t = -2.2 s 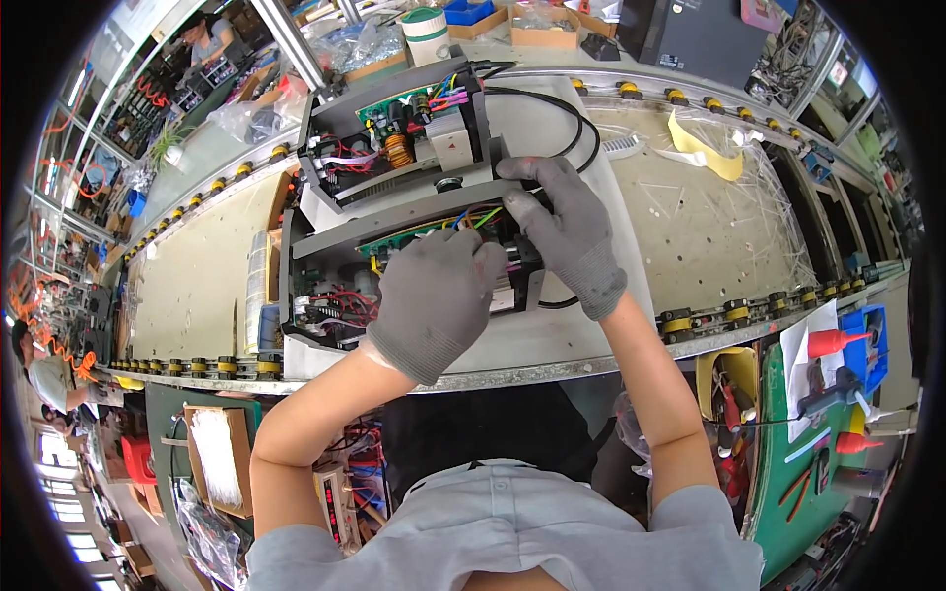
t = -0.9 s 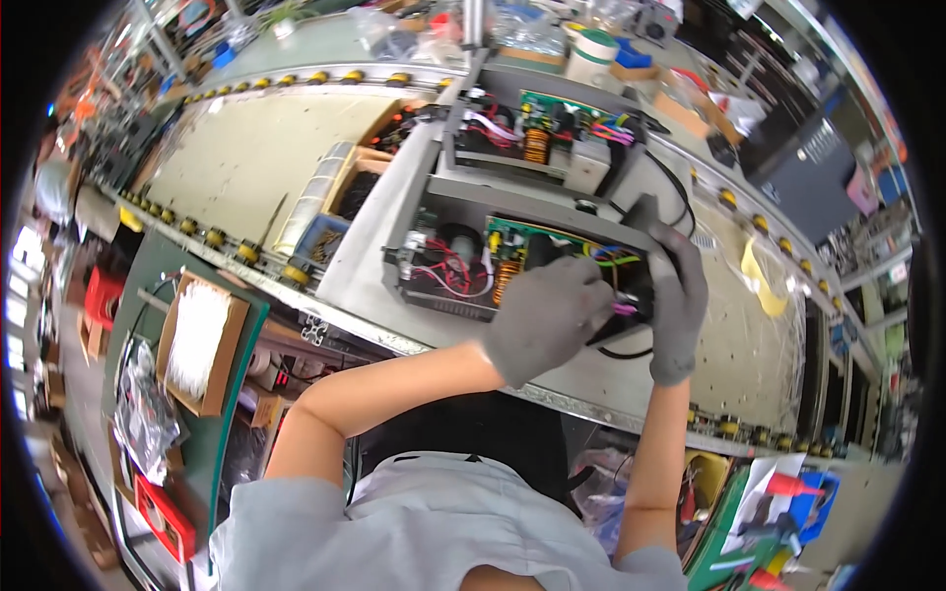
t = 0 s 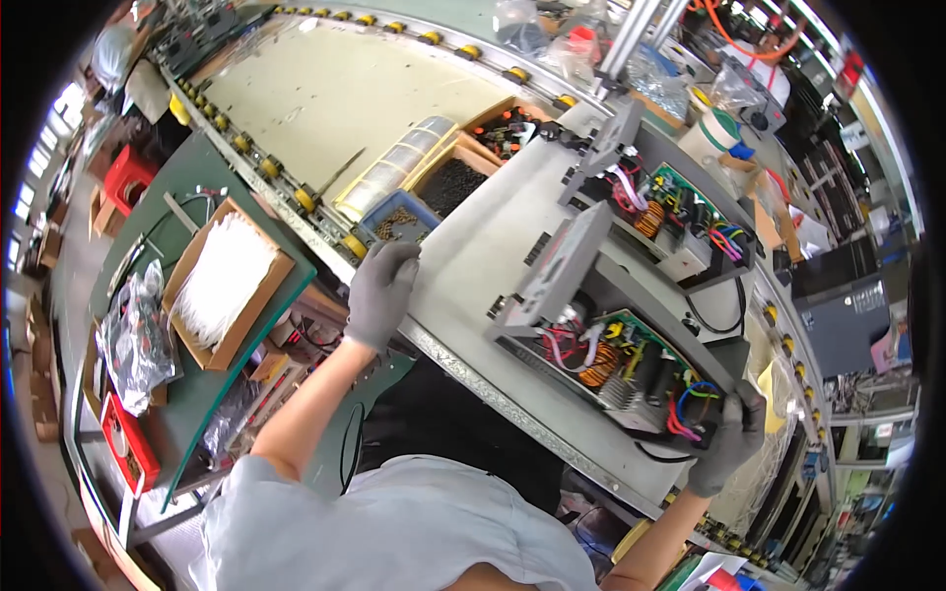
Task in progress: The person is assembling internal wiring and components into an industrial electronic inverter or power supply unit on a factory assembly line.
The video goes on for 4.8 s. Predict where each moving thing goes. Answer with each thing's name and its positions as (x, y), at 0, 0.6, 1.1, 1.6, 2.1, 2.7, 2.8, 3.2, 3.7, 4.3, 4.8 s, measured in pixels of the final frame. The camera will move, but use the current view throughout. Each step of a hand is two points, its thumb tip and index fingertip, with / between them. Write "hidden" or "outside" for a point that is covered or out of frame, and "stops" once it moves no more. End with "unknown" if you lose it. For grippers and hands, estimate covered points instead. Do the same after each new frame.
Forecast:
black knob with orange cap: hidden hidden hidden hidden (511, 121) (565, 153) (567, 152) (591, 155) (600, 153) stops
left hand: (416, 265)/(418, 252) (541, 326)/(529, 319) (496, 142)/(499, 131) (525, 147)/(529, 132) (505, 118)/(518, 110) (557, 148)/(568, 151) (562, 147)/(574, 151) (588, 156)/(601, 155) (601, 158)/(612, 160) (606, 155)/(603, 165) (607, 157)/(605, 163)
right hand: (733, 397)/(738, 384) (770, 362)/(774, 341) (593, 159)/(584, 156) (607, 175)/(607, 172) (633, 157)/(629, 148) (769, 235)/(773, 231) (769, 234)/(774, 234) (762, 252)/(757, 279) (762, 256)/(759, 266) stops

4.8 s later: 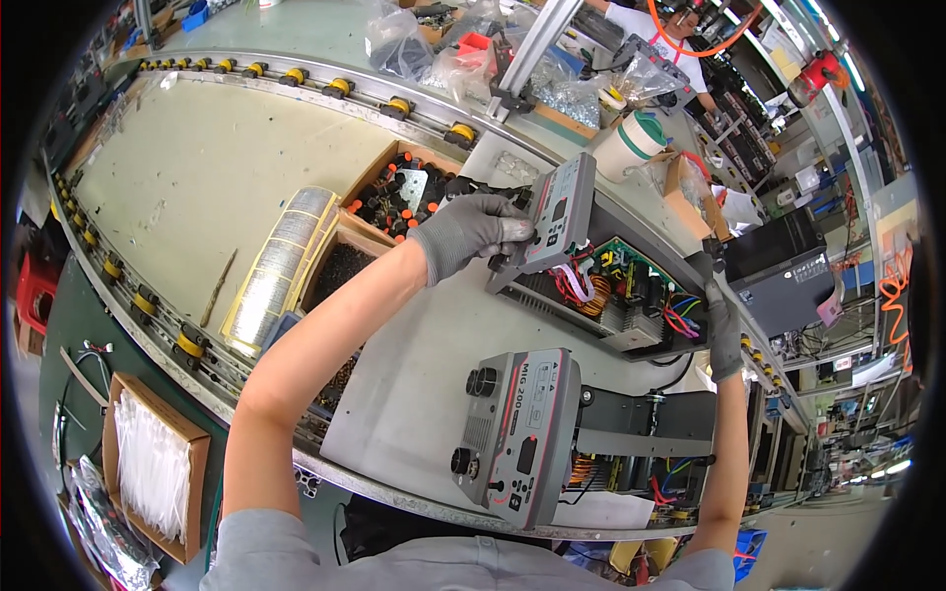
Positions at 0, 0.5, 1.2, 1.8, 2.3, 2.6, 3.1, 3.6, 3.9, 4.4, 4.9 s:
black knob with orange cap: hidden hidden (428, 366) (465, 462) (488, 467) (472, 465) (491, 466) hidden hidden hidden hidden
white strip of sticker labels: hidden hidden hidden hidden hidden hidden hidden hidden (704, 373) (663, 348) (682, 350)
left hand: (531, 225)/(528, 229) (534, 230)/(530, 232) (411, 363)/(441, 340) (465, 471)/(475, 434) (481, 477)/(493, 452) (461, 479)/(478, 449) (486, 471)/(499, 450) (430, 461)/(430, 437) (316, 421)/(320, 362) (211, 356)/(217, 335) (311, 161)/(306, 131)
right hand: (714, 288)/(703, 281) (712, 286)/(701, 281) (711, 268)/(698, 280) (708, 261)/(695, 280) (712, 261)/(706, 285) (709, 254)/(703, 279) (714, 258)/(702, 279) (678, 266)/(681, 245) (655, 242)/(642, 246) (687, 371)/(687, 369) (719, 360)/(723, 359)

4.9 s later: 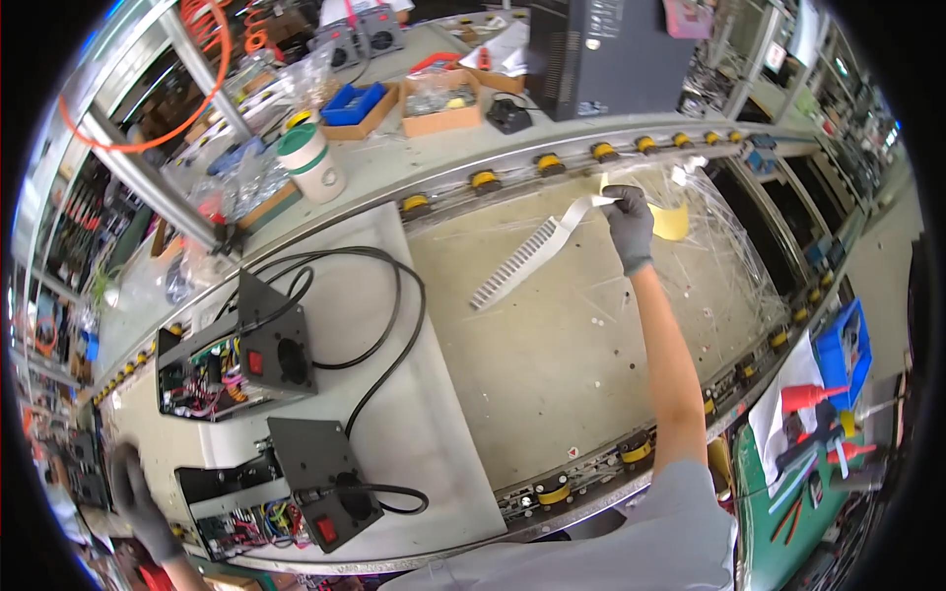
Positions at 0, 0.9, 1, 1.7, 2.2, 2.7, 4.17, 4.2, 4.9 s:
white strip of sticker labels: (532, 251) (211, 401) (197, 392) (181, 345) (180, 342) (213, 314) (205, 311) (203, 314) (229, 475)
left hand: (135, 465)/(131, 451) (275, 325)/(276, 305) (269, 330)/(271, 307) (226, 315)/(221, 304) (205, 331)/(203, 321) (205, 335)/(207, 313) (196, 333)/(195, 315) (194, 335)/(189, 319) (244, 448)/(241, 439)
right hand: (604, 206)/(607, 201) (271, 304)/(260, 275) (255, 310)/(253, 289) (227, 303)/(217, 287) (212, 306)/(211, 310) (221, 304)/(232, 309) (217, 295)/(229, 299) (220, 295)/(231, 302) (245, 426)/(237, 421)

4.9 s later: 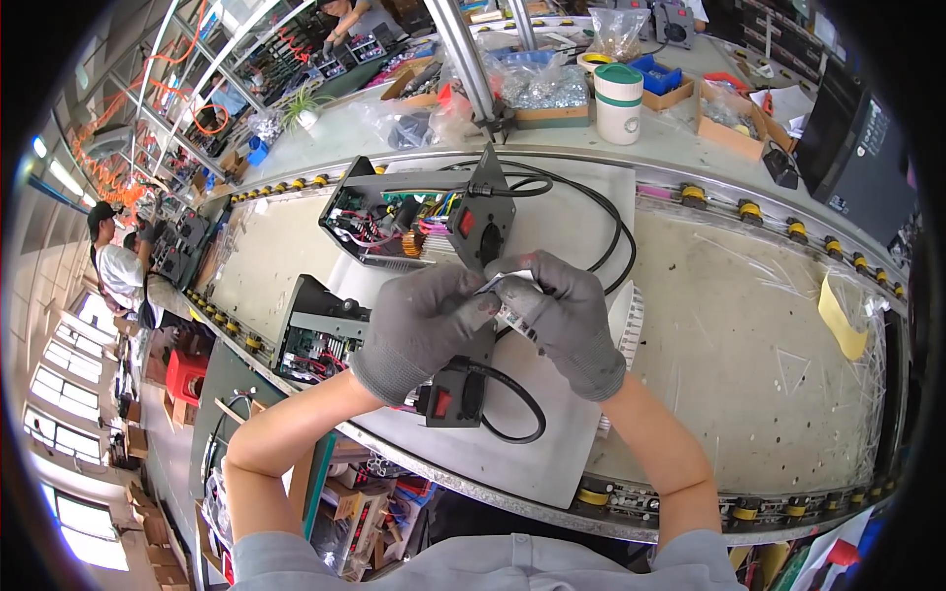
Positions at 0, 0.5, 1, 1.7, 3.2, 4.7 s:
white strip of sticker labels: (523, 322) (510, 339) (486, 330) (478, 330) hidden hidden
left hand: (489, 306)/(481, 295) (454, 359)/(443, 298) (453, 377)/(444, 306) (454, 376)/(443, 305) (271, 399)/(263, 395) (491, 533)/(482, 518)
right hand: (508, 285)/(493, 276) (479, 307)/(470, 310) (460, 303)/(453, 305) (455, 306)/(451, 305) (822, 356)/(815, 336) (516, 551)/(525, 530)

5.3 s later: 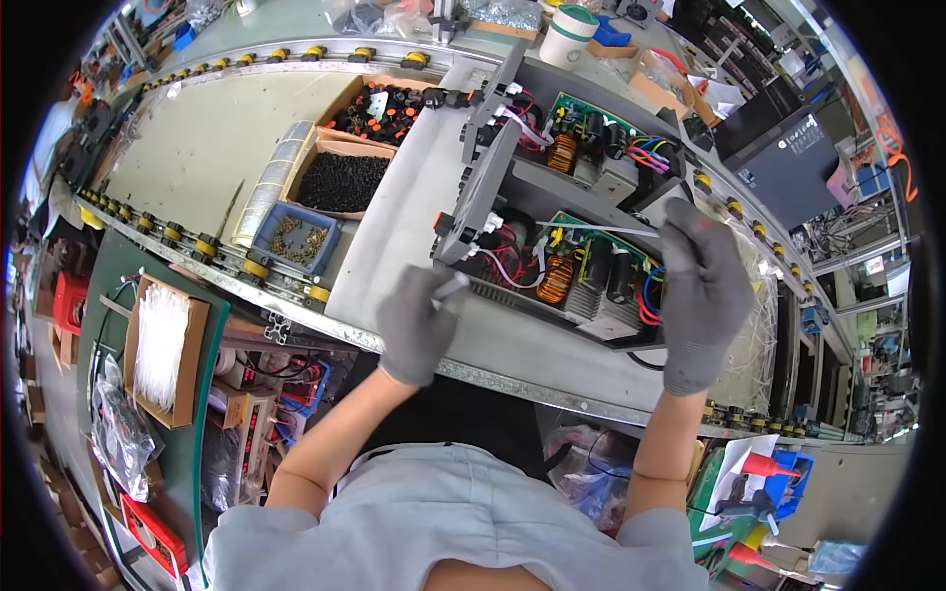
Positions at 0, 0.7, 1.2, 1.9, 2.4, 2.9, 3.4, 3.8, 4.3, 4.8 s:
white zip tie: (599, 228) (560, 231) (552, 235) (534, 238) (516, 265) (523, 267) (526, 268) (523, 272) (519, 292) (517, 286)
white zip tie: (448, 288) hidden hidden hidden (467, 304) (509, 300) (505, 279) (499, 287) (486, 288) (480, 295)
left hand: (461, 286)/(448, 269) (489, 252)/(500, 270) (499, 257)/(509, 264) (488, 255)/(482, 254) (488, 302)/(483, 295) (516, 296)/(511, 275) (517, 288)/(508, 273) (515, 292)/(507, 278) (509, 296)/(488, 272) (490, 296)/(472, 278)
right hand: (673, 235)/(674, 213) (617, 232)/(622, 211) (598, 225)/(602, 208) (570, 225)/(574, 211) (533, 270)/(533, 254) (550, 272)/(536, 245) (554, 270)/(538, 239) (541, 274)/(534, 246) (535, 306)/(530, 303) (542, 314)/(535, 279)

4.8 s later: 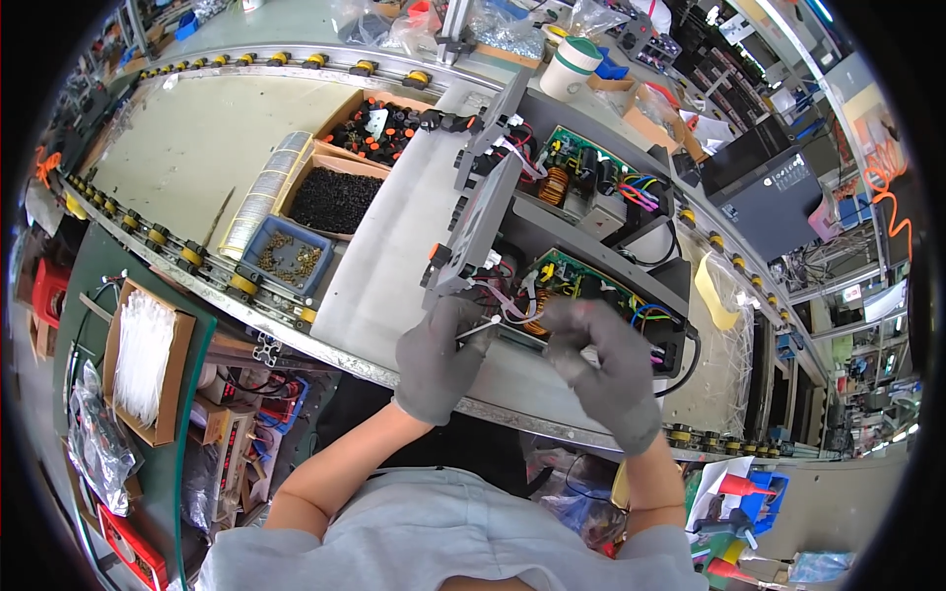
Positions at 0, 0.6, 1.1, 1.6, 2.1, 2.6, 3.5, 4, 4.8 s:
white zip tie: (477, 329) (608, 127) (551, 125) (551, 143) (529, 155) (540, 142) (533, 146) hidden hidden
orange-handled cutting pliers: hidden hidden hidden hidden hidden hidden hidden (718, 568) outside
left hand: (487, 330)/(471, 313) (458, 178)/(448, 172) (489, 168)/(484, 167) (505, 170)/(507, 177) (494, 177)/(491, 175) (539, 152)/(532, 143) (530, 158)/(525, 146) (471, 136)/(481, 122) (559, 106)/(567, 97)
right hand: (542, 352)/(537, 319) (657, 122)/(649, 119) (584, 115)/(579, 119) (566, 129)/(566, 132) (550, 146)/(547, 142) (558, 142)/(548, 133) (540, 148)/(535, 136) (557, 111)/(561, 101) outside

